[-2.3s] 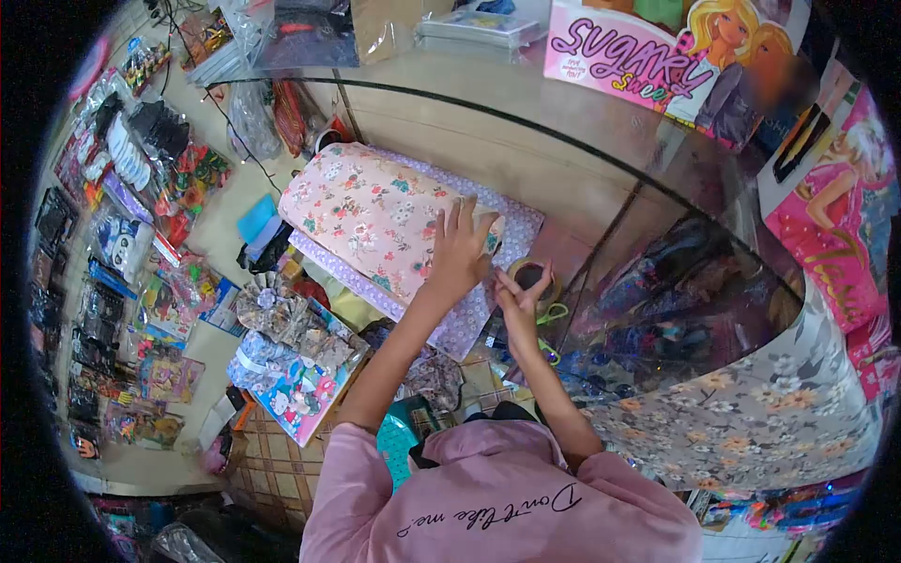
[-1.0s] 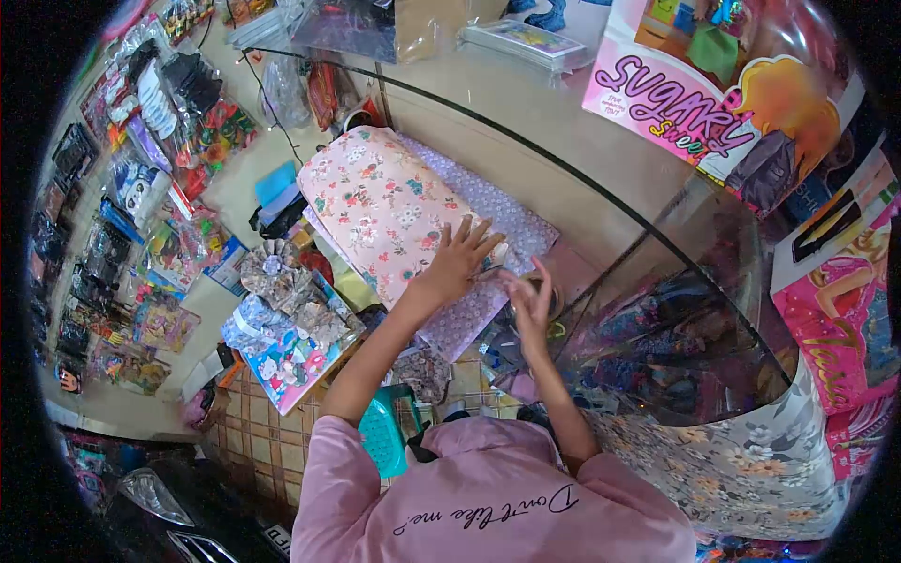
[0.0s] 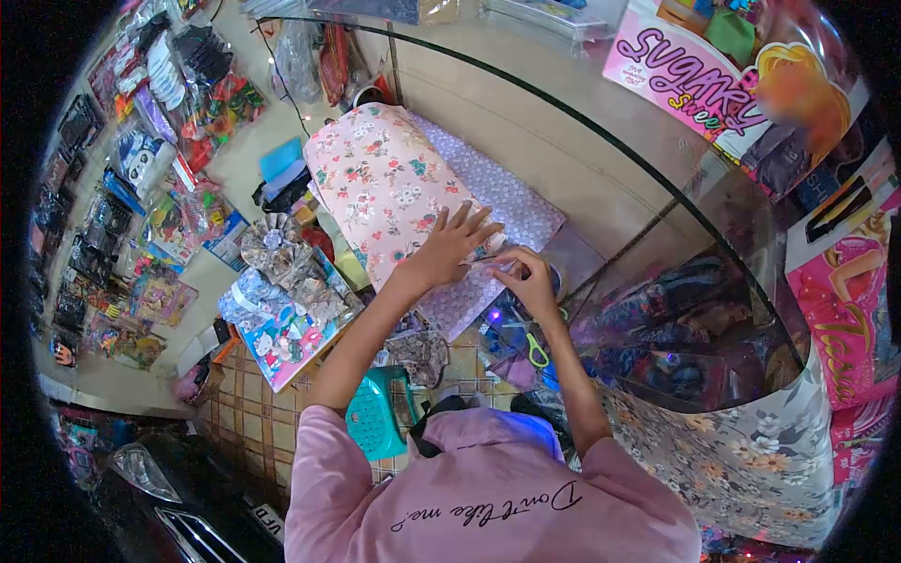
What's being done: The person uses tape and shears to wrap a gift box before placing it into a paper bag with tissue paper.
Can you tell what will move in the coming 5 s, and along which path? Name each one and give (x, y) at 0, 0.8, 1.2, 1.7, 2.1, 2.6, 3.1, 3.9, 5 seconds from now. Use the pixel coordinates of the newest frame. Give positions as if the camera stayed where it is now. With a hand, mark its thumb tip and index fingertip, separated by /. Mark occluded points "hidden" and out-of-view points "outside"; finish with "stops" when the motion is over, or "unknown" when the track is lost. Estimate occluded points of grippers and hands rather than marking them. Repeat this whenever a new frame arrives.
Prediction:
right hand: (492, 273)/(498, 262) (488, 268)/(499, 259) (486, 264)/(504, 254) (490, 275)/(505, 253) (494, 271)/(509, 252) (485, 264)/(510, 248) (510, 251)/(512, 243) (512, 251)/(514, 235) (502, 257)/(511, 234)

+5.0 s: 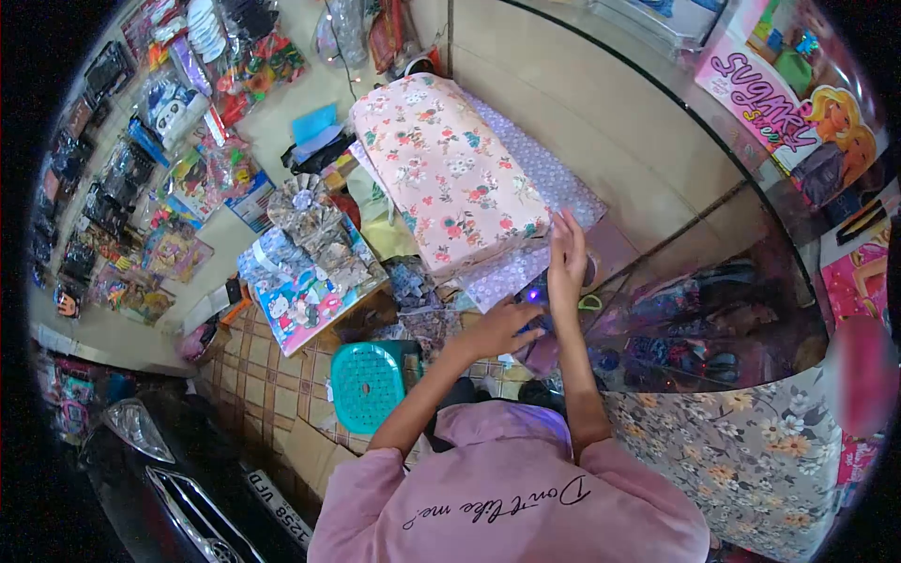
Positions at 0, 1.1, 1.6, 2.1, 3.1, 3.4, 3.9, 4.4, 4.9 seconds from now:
blue paper gift bag with white interior: hidden hidden hidden hidden (285, 299) (285, 299) (285, 299) (251, 295) (194, 318)
left hand: (540, 338)/(546, 315) (458, 407)/(459, 389) (424, 396)/(416, 372) (368, 417)/(354, 392) (235, 395)/(220, 378) (241, 385)/(232, 368) (263, 353)/(258, 347) (262, 351)/(260, 351) (210, 352)/(209, 340)
right hand: (556, 232)/(564, 212) (431, 347)/(425, 342) (395, 370)/(392, 368) (345, 395)/(349, 394) (220, 382)/(216, 373) (243, 370)/(243, 362) (276, 339)/(276, 332) (247, 316)/(248, 315) (192, 286)/(193, 287)

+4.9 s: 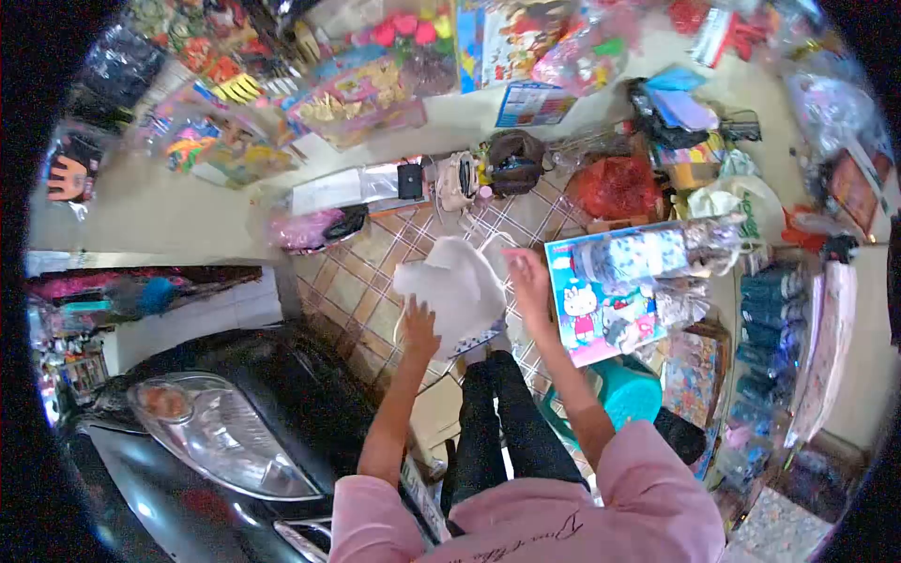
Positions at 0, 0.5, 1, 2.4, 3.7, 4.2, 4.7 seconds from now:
blue paper gift bag with white interior: (453, 293) (474, 406) (593, 486) (734, 463) (733, 487) (715, 494) (716, 478)
left hand: (436, 338)/(431, 311) (487, 385)/(489, 353) (558, 470)/(554, 443) (705, 502)/(709, 495) (736, 506)/(738, 496) (720, 507)/(720, 495) (705, 485)/(702, 476)
right hand: (512, 256)/(506, 254) (550, 416)/(542, 401) (723, 477)/(733, 464) (775, 454)/(775, 447) (753, 480)/(746, 478) (728, 483)/(721, 480) (740, 469)/(735, 467)

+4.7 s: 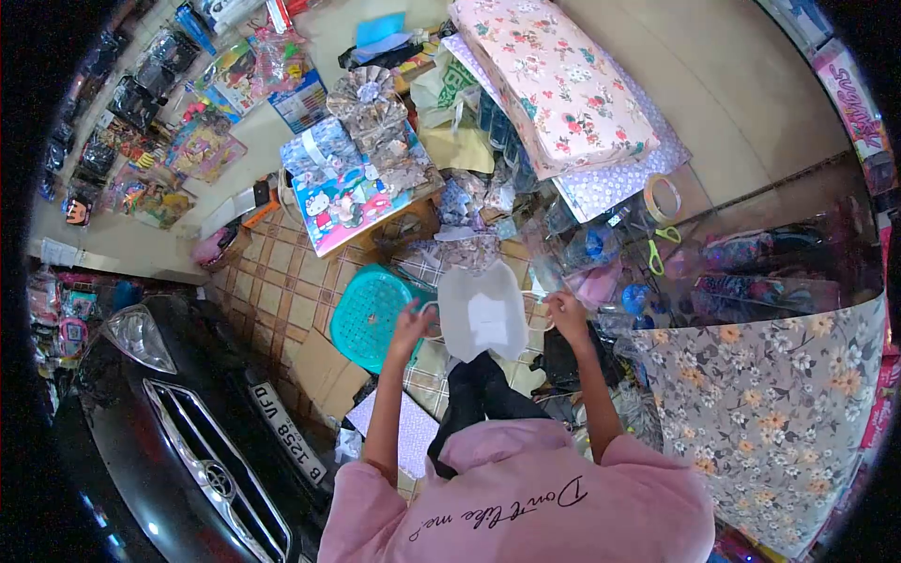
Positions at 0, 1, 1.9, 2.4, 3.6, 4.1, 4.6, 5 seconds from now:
blue paper gift bag with white interior: (481, 311) (461, 296) (459, 259) hidden (451, 239) (440, 226) stops
crumpled grey floral wrapping paper: (466, 253) (466, 253) (485, 210) (497, 273) (453, 257) (441, 224) stops
grey floral wrapping paper sheet: hidden (471, 186) (471, 186) (471, 186) (471, 186) (471, 186) (469, 204) (467, 219)
left hand: (430, 310)/(432, 304) (445, 302)/(446, 299) (441, 273)/(445, 269) (444, 279)/(445, 275) (428, 249)/(432, 248) (434, 240)/(422, 224) (452, 236)/(441, 225) (452, 239)/(444, 229)
right hand: (548, 300)/(544, 302) (478, 259)/(478, 247) (508, 229)/(508, 220) (501, 294)/(508, 289) (460, 259)/(457, 248) (464, 189)/(471, 177) (460, 217)/(468, 201) (470, 227)/(474, 217)

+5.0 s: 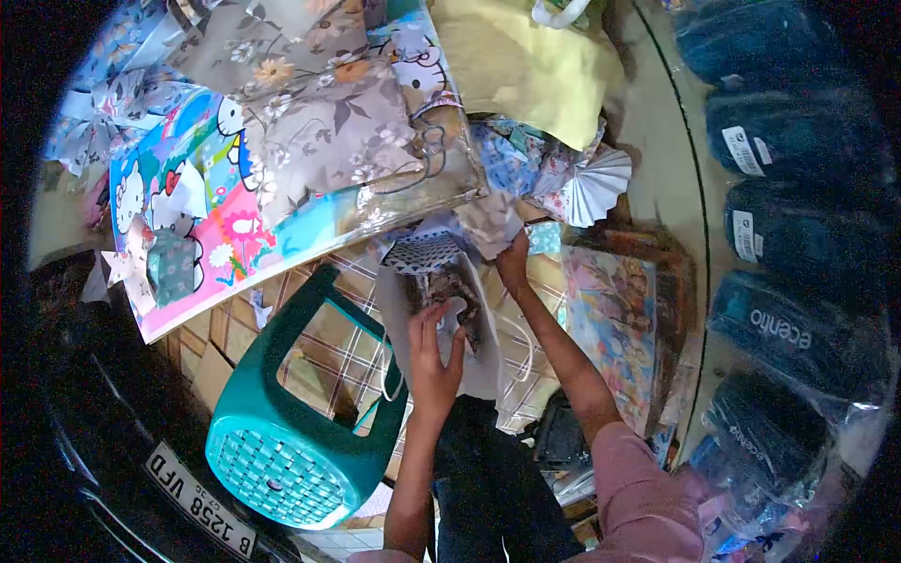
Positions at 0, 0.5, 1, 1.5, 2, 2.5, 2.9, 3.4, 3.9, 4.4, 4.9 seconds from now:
blue paper gift bag with white interior: (439, 312) (438, 306) (428, 337) (420, 337) (424, 340) (416, 353) (408, 365) (398, 383) stops
grey floral wrapping paper sheet: (489, 222) (497, 207) (488, 229) (541, 271) (548, 372) (410, 410) (417, 405) (601, 358) (509, 390) (610, 418) (557, 487)
blue floral paper scrap with white back: (507, 163) (478, 201) (449, 240) (486, 259) (612, 291) (468, 259) (484, 322) (397, 485) (359, 499) (325, 513) (276, 519)
blue floral wrapping paper sheet: hidden hidden hidden hidden (659, 352) (660, 424) (614, 445) (589, 464) (565, 481) (543, 495) (543, 495)
left hand: (459, 334)/(444, 306) (458, 326)/(454, 307) (474, 319)/(453, 292) (448, 334)/(412, 296) (447, 328)/(449, 306) (405, 372)/(432, 352) (384, 377)/(411, 354) (355, 475)/(330, 437) (293, 502)/(293, 472) (273, 523)/(256, 500) (214, 537)/(216, 512)
right hand: (489, 241)/(504, 220) (488, 180)/(498, 162) (499, 250)/(509, 235) (548, 327)/(564, 311) (619, 430)/(631, 414) (523, 500)/(532, 473) (532, 502)/(563, 418) (646, 443)/(674, 378) (623, 439)/(588, 414) (643, 480)/(677, 446) (644, 536)/(623, 520)

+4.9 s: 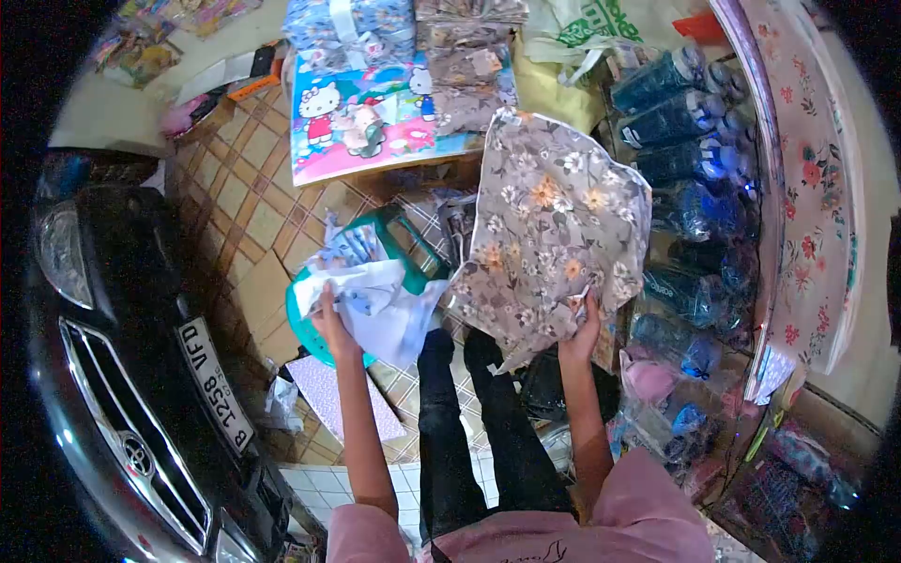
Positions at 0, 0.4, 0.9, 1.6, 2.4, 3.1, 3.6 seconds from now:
grey floral wrapping paper sheet: (549, 236) (471, 267) (463, 280) (481, 325) (516, 300) (552, 302) (482, 304)
blue floral paper scrap with white back: (369, 296) (351, 306) stops
left hand: (325, 286)/(326, 280) (318, 310)/(279, 302) (397, 307)/(388, 282) (479, 310)/(482, 304) (507, 329)/(518, 331) (522, 326)/(546, 279) (433, 276)/(424, 241)
right hand: (596, 291)/(584, 288) (517, 307)/(512, 310) (538, 315)/(532, 304) (504, 373)/(518, 291) (552, 315)/(555, 286) (526, 320)/(543, 291) (525, 326)/(540, 306)

